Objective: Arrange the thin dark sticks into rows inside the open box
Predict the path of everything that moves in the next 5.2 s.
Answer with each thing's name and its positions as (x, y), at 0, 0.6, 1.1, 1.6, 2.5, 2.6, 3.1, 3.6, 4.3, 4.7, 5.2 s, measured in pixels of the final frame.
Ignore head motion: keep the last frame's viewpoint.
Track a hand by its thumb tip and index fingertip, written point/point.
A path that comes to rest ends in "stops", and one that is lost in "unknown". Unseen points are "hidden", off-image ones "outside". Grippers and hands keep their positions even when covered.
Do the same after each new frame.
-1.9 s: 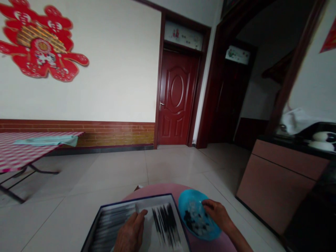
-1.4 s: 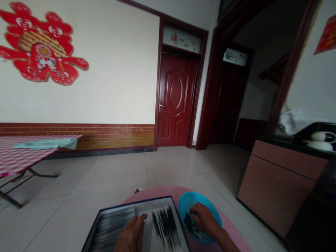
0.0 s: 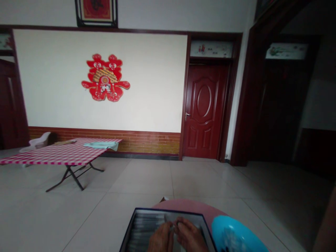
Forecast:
clear pen barrel: (167, 220) (166, 221) (165, 221) (165, 221) (166, 220) (166, 220) (165, 220) (175, 212) (175, 215) (175, 205) (163, 209)
left hand: (171, 232)/(173, 225) (172, 234)/(176, 232) (170, 230)/(173, 235) (171, 232)/(174, 239) (171, 232)/(173, 236) (171, 231)/(174, 237) (171, 233)/(174, 239) (173, 219)/(175, 222) (174, 220)/(178, 223) (171, 207)/(171, 212) (169, 203)/(165, 196)
right hand: (179, 223)/(176, 220) (175, 230)/(173, 226) (175, 230)/(172, 229) (178, 223)/(175, 238) (176, 230)/(174, 236) (177, 228)/(175, 237) (179, 227)/(178, 238) (179, 214)/(176, 223) (180, 214)/(179, 227) (185, 210)/(179, 220) unknown

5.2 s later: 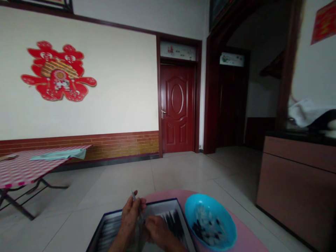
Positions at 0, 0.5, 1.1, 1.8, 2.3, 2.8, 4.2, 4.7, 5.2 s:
clear pen barrel: (136, 204) (146, 191) (145, 200) (147, 202) (152, 205) (150, 205) stops
left hand: (141, 196)/(139, 191) (147, 193)/(148, 188) (149, 204)/(150, 202) (148, 208)/(149, 203) (149, 208)/(151, 203) (149, 210)/(152, 205) (149, 211)/(152, 208) (148, 210)/(153, 206) unknown

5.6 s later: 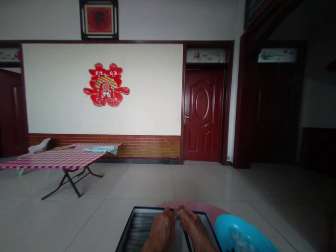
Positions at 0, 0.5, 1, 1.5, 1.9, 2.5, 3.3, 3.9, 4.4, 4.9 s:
clear pen barrel: (172, 211) (171, 210) (151, 227) hidden hidden hidden hidden hidden hidden hidden
clear pen barrel: hidden hidden hidden hidden hidden (145, 219) (161, 200) (165, 206) (168, 206) (172, 210)
thin dark pen refill: hidden hidden hidden hidden hidden hidden hidden (189, 244) (183, 221) (179, 249)
left hand: (173, 217)/(178, 215) (173, 215)/(176, 212) (147, 241)/(151, 243) (146, 238)/(148, 240) (143, 221)/(144, 226) (143, 219)/(144, 224) (164, 197)/(165, 200) (165, 208)/(167, 205) (166, 210)/(169, 204) (167, 212)/(170, 205)
right hand: (182, 211)/(178, 208) (181, 208)/(179, 205) (174, 213)/(173, 209) (165, 251)/outside outside outside (178, 219)/(173, 221) (189, 235)/(188, 232) (187, 222)/(183, 220) (178, 207)/(176, 203)

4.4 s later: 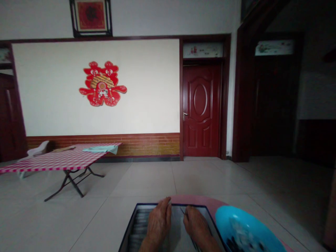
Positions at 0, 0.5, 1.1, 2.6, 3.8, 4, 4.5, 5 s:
clear pen barrel: (170, 201) (173, 204) (187, 197) (178, 203) (174, 205) stops
thin dark pen refill: (184, 213) (176, 238) stops
left hand: (168, 205)/(170, 198) (169, 206)/(171, 200) (170, 209)/(174, 205) (171, 210)/(175, 202) (172, 210)/(174, 202) (171, 208)/(173, 202) (170, 208)/(174, 204) (171, 209)/(174, 207)
right hand: (188, 215)/(185, 213) (179, 201)/(177, 197) (183, 197)/(177, 203) (189, 197)/(184, 197) (187, 196)/(184, 194) (180, 198)/(179, 195) (177, 203)/(175, 200) unknown

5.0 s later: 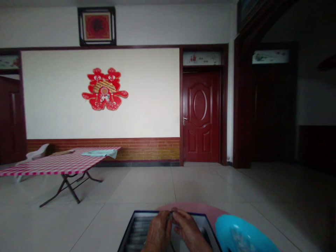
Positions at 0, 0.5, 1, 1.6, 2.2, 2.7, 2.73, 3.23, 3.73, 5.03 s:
clear pen barrel: (171, 213) (169, 213) (172, 214) (172, 214) (171, 214) (172, 213) (172, 213) (171, 215) (172, 214) (163, 205)
left hand: (170, 217)/(173, 215) (166, 215)/(170, 217) (170, 218)/(174, 220) (170, 218)/(173, 220) (170, 219)/(174, 222) (169, 219)/(172, 222) (169, 219)/(173, 221) (168, 220)/(172, 224) (169, 221)/(172, 224) (163, 208)/(162, 199)

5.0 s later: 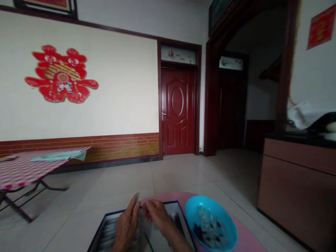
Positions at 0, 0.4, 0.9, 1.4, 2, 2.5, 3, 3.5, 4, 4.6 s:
clear pen barrel: (138, 200) (146, 203) (141, 204) (151, 206) (150, 206) (148, 203) (149, 201) (148, 202) stops
translucent pen cap: hidden hidden hidden hidden hidden (176, 193) (158, 197) (154, 199) (152, 201) (151, 204)
left hand: (138, 203)/(137, 195) (142, 210)/(144, 203) (141, 210)/(143, 200) (152, 206)/(153, 206) (154, 210)/(155, 213) (151, 209)/(156, 200) (149, 208)/(155, 198) (148, 208)/(153, 200) (148, 207)/(151, 207) (148, 208)/(152, 209)
right hand: (146, 200)/(142, 210) (185, 205)/(181, 208) (208, 211)/(200, 210) unknown

